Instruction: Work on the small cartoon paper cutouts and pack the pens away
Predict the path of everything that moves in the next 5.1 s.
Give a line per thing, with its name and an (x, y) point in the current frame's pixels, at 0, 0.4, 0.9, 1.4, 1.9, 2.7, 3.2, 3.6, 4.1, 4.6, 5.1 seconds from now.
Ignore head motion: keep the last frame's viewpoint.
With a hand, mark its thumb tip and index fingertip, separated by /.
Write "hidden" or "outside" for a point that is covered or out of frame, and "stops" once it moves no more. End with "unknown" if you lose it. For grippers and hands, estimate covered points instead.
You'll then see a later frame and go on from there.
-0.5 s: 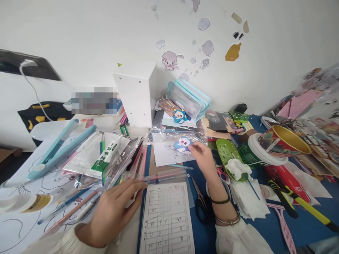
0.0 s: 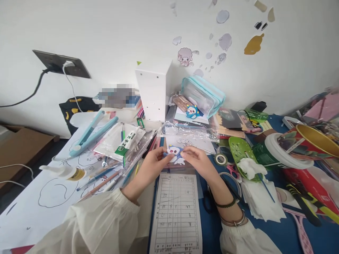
blue and white cartoon paper cutout: (174, 155) (168, 150) (173, 157) (174, 156) (174, 153) (173, 153) (175, 157) (175, 157) (175, 157) (174, 153) (172, 151)
left hand: (177, 154)/(173, 156) (170, 151)/(166, 154) (175, 155)/(178, 159) (175, 156)/(178, 159) (173, 155)/(174, 158) (174, 156)/(174, 160) (177, 160)/(177, 161) (177, 160)/(177, 161) (175, 160)/(174, 163) (172, 157)/(169, 157) (170, 157)/(168, 156)
right hand: (180, 155)/(180, 154) (179, 163)/(178, 159) (181, 156)/(181, 158) (180, 158)/(180, 161) (180, 155)/(181, 159) (178, 156)/(182, 164) (177, 161)/(179, 165) (177, 161)/(180, 165) (177, 162)/(179, 166) (178, 155)/(183, 165) (177, 156)/(180, 164)

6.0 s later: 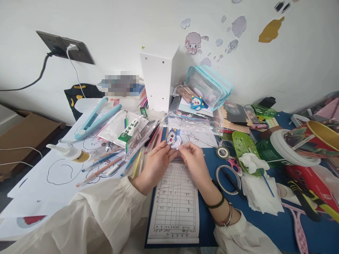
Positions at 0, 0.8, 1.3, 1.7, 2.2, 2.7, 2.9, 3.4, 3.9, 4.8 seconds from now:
blue and white cartoon paper cutout: (174, 139) (179, 140) (176, 140) (175, 140) (176, 143) (170, 141) (165, 139) (165, 140) (168, 143) (169, 144)
left hand: (170, 146)/(167, 145) (175, 145)/(177, 138) (179, 146)/(178, 141) (177, 146)/(173, 151) (177, 149)/(173, 151) (177, 147)/(173, 139) (171, 143)/(168, 137) (171, 143)/(170, 140) (174, 148)/(171, 145) (174, 147)/(171, 147)
right hand: (179, 145)/(182, 153) (179, 146)/(181, 153) (178, 146)/(180, 153) (177, 146)/(181, 155) (181, 148)/(186, 149) (202, 134)/(199, 137) (201, 138)/(199, 138) (208, 141)/(207, 139) (188, 132)/(182, 130) (189, 133)/(184, 133)

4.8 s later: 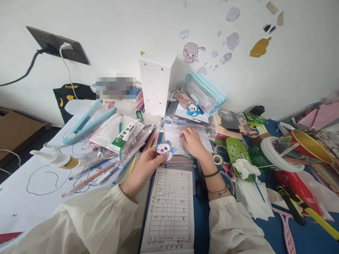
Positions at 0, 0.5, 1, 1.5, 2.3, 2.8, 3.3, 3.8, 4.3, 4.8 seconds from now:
tiny white paper cutout piece: hidden hidden hidden hidden (184, 140) (183, 139) (186, 133) (179, 144) (172, 147) (170, 148)
right hand: (185, 138)/(180, 138) (188, 141)/(182, 139) (188, 142)/(187, 140) (186, 140)/(187, 140) (184, 140)/(185, 141) (183, 140)/(184, 141) (188, 133)/(189, 134) (180, 143)/(180, 144) (174, 143)/(174, 149) (173, 145)/(173, 149)

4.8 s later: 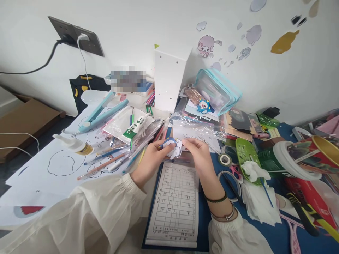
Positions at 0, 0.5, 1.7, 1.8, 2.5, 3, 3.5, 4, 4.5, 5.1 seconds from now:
blue and white cartoon paper cutout: (171, 147) (171, 149) (173, 156) stops
tiny white paper cutout piece: (180, 143) (181, 144) (189, 145) (188, 146) (183, 148) (177, 152) (180, 151) (179, 149) (179, 150) (195, 148)
left hand: (177, 144)/(178, 147) (176, 145)/(177, 146) (180, 147)/(180, 151) (180, 148)/(179, 150) (180, 148)/(182, 149) (180, 151)/(183, 151) (177, 147)/(181, 149) stops
right hand: (183, 140)/(182, 144) (184, 140)/(184, 146) (191, 140)/(190, 143) (190, 141)/(189, 144) (184, 144)/(185, 148) (178, 149)/(177, 153) (181, 147)/(182, 150) (181, 146)/(182, 151) (181, 147)/(182, 152) (196, 142)/(194, 146)

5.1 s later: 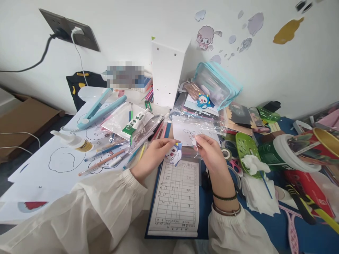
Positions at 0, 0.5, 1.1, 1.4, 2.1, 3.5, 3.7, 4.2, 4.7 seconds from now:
blue and white cartoon paper cutout: (174, 152) (177, 174) (185, 160) (182, 157) stops
tiny white paper cutout piece: (194, 143) (209, 165) (195, 164) (189, 158) (187, 160) stops
left hand: (178, 141)/(181, 144) (184, 170)/(189, 158) (180, 165)/(187, 161) (180, 167)/(184, 164) (179, 166)/(186, 160) stops
right hand: (195, 136)/(194, 140) (212, 163)/(210, 164) (199, 163)/(198, 170) (193, 157)/(192, 165) (191, 159)/(190, 167) (191, 160)/(189, 166) (190, 160)/(189, 166) (191, 159)/(190, 165) (207, 164)/(203, 161)

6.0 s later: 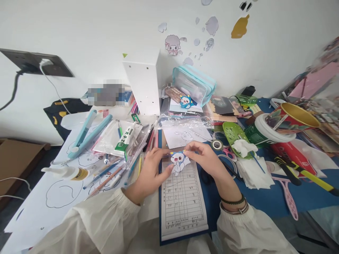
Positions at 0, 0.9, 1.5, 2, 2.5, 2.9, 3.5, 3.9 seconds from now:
blue and white cartoon paper cutout: (179, 160) (171, 148) (169, 146) (169, 146) (168, 146) (167, 150) (165, 152) (163, 152)
left hand: (175, 163)/(175, 154) (172, 150)/(171, 152) (169, 148)/(168, 152) (170, 149)/(170, 151) (171, 151)/(168, 147) (174, 154)/(172, 156) (170, 151)/(169, 154) (168, 148)/(167, 149)
right hand: (184, 152)/(185, 154) (174, 147)/(185, 153) (172, 148)/(171, 143) (171, 152)/(176, 156) (175, 145)/(174, 146) (175, 147)/(175, 149) (176, 148)/(175, 149) (184, 131)/(182, 132)

